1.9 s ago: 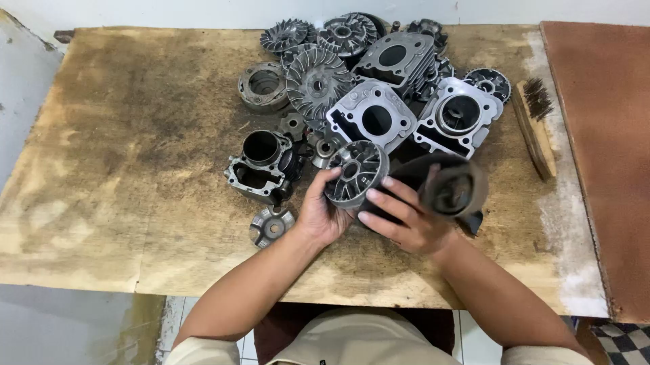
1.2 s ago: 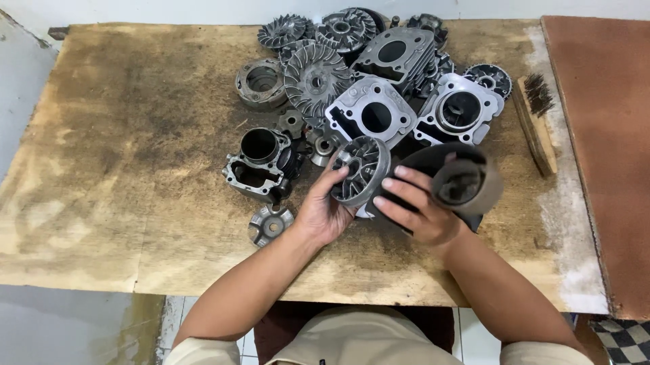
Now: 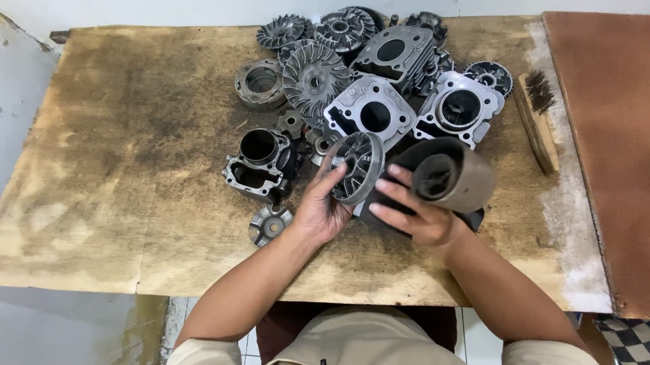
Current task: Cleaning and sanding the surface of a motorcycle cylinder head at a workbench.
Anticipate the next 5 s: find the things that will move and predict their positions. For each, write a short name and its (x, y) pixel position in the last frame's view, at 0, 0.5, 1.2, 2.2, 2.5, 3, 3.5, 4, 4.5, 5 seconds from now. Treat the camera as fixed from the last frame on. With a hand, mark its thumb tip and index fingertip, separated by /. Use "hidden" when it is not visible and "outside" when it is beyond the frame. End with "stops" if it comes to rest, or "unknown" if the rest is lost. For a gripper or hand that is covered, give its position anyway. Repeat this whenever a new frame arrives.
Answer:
round ribbed metal variator pulley: (356, 168) (357, 172) (355, 180) (352, 184) (353, 188) (352, 183) (358, 176) (356, 169) stops
brown sandpaper roll: (447, 179) (440, 193) (445, 172) (440, 181) (451, 166) (443, 177) (470, 147) (447, 165) (436, 181) (441, 177)
left hand: (343, 165)/(340, 140) (344, 167)/(345, 147) (347, 170)/(348, 148) (345, 176)/(350, 151) (348, 178)/(354, 151) (345, 175)/(352, 151) (351, 168)/(352, 138) (346, 166)/(344, 141) stops
right hand: (395, 222)/(369, 209) (397, 232)/(363, 221) (403, 227)/(372, 219) (405, 252)/(372, 235) (405, 237)/(382, 219) (401, 236)/(370, 223) (418, 193)/(393, 184) (404, 232)/(374, 207) (392, 233)/(361, 219) (393, 231)/(363, 215)

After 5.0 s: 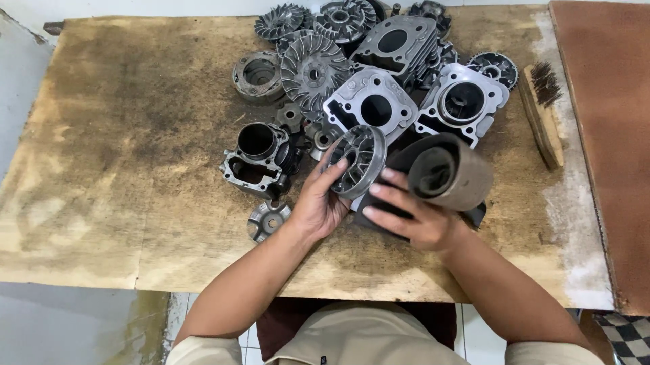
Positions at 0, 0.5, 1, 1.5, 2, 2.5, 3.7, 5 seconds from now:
round ribbed metal variator pulley: (359, 161) (357, 161) (353, 160) (355, 158) (355, 155) (354, 155) (351, 149) (337, 143)
brown sandpaper roll: (444, 175) (438, 185) (420, 199) (419, 192) (429, 185) (416, 197) (424, 190) (419, 174)
left hand: (342, 164)/(342, 140) (344, 166)/(342, 140) (341, 165)/(340, 141) (341, 163)/(338, 138) (342, 163)/(335, 137) (344, 164)/(332, 134) (345, 163)/(323, 132) (334, 152)/(301, 114)
right hand: (394, 231)/(363, 214) (393, 229)/(359, 216) (387, 244)/(350, 225) (383, 234)/(349, 225) (386, 234)/(353, 218) (381, 233)/(348, 220) (372, 218)/(350, 204) (389, 219)/(353, 203)

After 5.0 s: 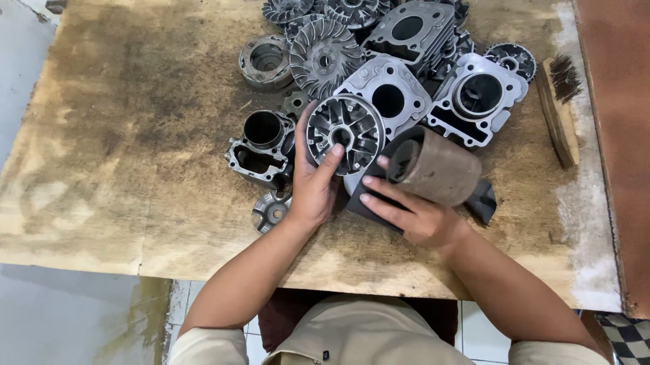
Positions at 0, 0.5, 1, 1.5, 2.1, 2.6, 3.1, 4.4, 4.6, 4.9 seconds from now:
round ribbed metal variator pulley: (344, 134) (345, 138) (343, 139) (341, 141) (342, 144) (343, 145) (345, 155) (347, 173) (328, 179) (275, 206)
brown sandpaper roll: (430, 170) (439, 160) (427, 165) (430, 159) (427, 164) (438, 150) (446, 149) hidden hidden (415, 181)
left hand: (342, 144)/(308, 102) (347, 148)/(315, 105) (339, 142)/(317, 101) (337, 136)/(316, 102) (338, 141)/(316, 108) (340, 141)/(328, 103) (344, 154)/(345, 114) (337, 155)/(333, 117) (316, 163)/(312, 128) (306, 234)/(269, 155)
right hand: (397, 216)/(359, 197) (406, 220)/(369, 195) (406, 219)/(366, 201) (404, 217)/(366, 199) (413, 226)/(367, 202) (416, 208)/(371, 193) (417, 214)/(379, 195) (401, 171)/(412, 136) (361, 200)/(377, 151) (324, 217)/(334, 171)

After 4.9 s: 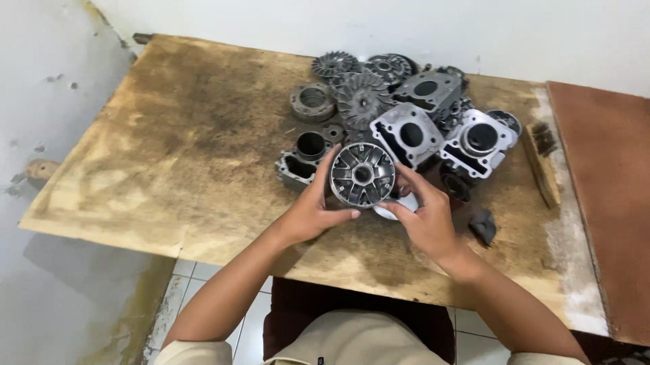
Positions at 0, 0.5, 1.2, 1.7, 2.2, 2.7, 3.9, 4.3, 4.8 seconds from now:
round ribbed metal variator pulley: (363, 174) (285, 163) (203, 106) (191, 81) (193, 79) (191, 76) (198, 80) stops
left hand: (360, 218)/(340, 146) (290, 200)/(264, 147) (215, 138)/(183, 95) (199, 107)/(174, 73) (198, 100)/(175, 71) (195, 96)/(165, 71) (364, 256)/(356, 207) (370, 255)/(364, 215) (372, 260)/(368, 216)
right hand: (374, 207)/(392, 167) (306, 194)/(311, 144) (227, 130)/(231, 91) (214, 98)/(216, 74) (212, 94)/(217, 80) (212, 90)/(215, 70) (388, 249)/(388, 220) (408, 237)/(409, 221) (403, 243)/(401, 224)

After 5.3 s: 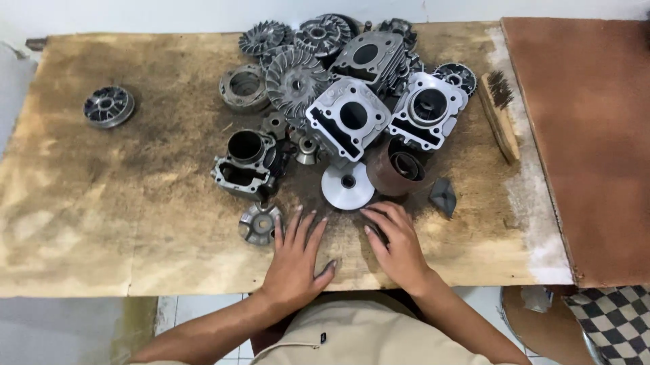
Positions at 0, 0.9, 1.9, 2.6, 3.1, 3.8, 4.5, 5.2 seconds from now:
grey finned cylinder block: (348, 118) (348, 118) (355, 120) (355, 126) (360, 121) (366, 168) (312, 152) (313, 157)
left hand: (335, 265)/(323, 220) (340, 247)/(315, 176) (361, 171)/(329, 107) (363, 175)/(329, 110) (365, 177)/(333, 110) (350, 188)/(333, 131) (285, 175)/(275, 137) (307, 190)/(274, 144)
right hand: (366, 231)/(361, 212) (386, 249)/(393, 199) (373, 116)/(385, 92) (375, 119)/(387, 101) (388, 105)/(396, 92) (398, 190)/(403, 120) (406, 201)/(408, 177) (385, 185)/(388, 176)

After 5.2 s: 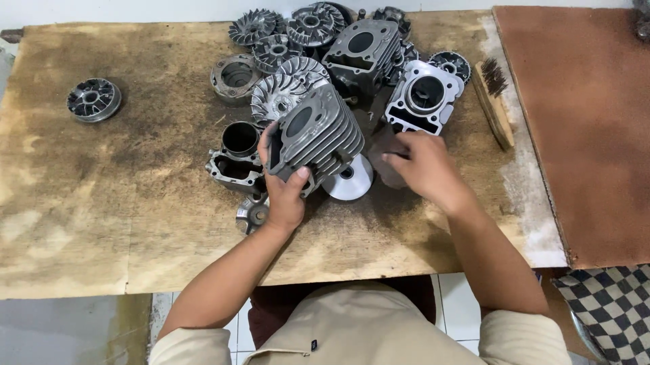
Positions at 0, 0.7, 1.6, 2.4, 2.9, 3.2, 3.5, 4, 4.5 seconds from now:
brown sandpaper roll: (391, 157) (407, 151) (393, 156) (395, 145) (463, 141) (440, 139) (427, 134) (416, 137) (408, 136)
grey finned cylinder block: (315, 136) (327, 141) (307, 128) (314, 135) (328, 161) (328, 176) (324, 185) stops
left hand: (311, 169)/(274, 125) (322, 166)/(283, 125) (301, 152)/(260, 122) (310, 156)/(269, 123) (334, 174)/(293, 143) (346, 196)/(295, 168) (347, 201)/(295, 179) (350, 223)/(287, 181) (341, 231)/(304, 182)
right hand: (387, 164)/(389, 154) (404, 162)/(401, 144) (358, 194)/(329, 175) (354, 173)/(337, 156) (407, 156)/(407, 128) (391, 167)/(387, 146) (370, 174)/(352, 166) (361, 182)/(344, 172) (363, 172)/(342, 155)

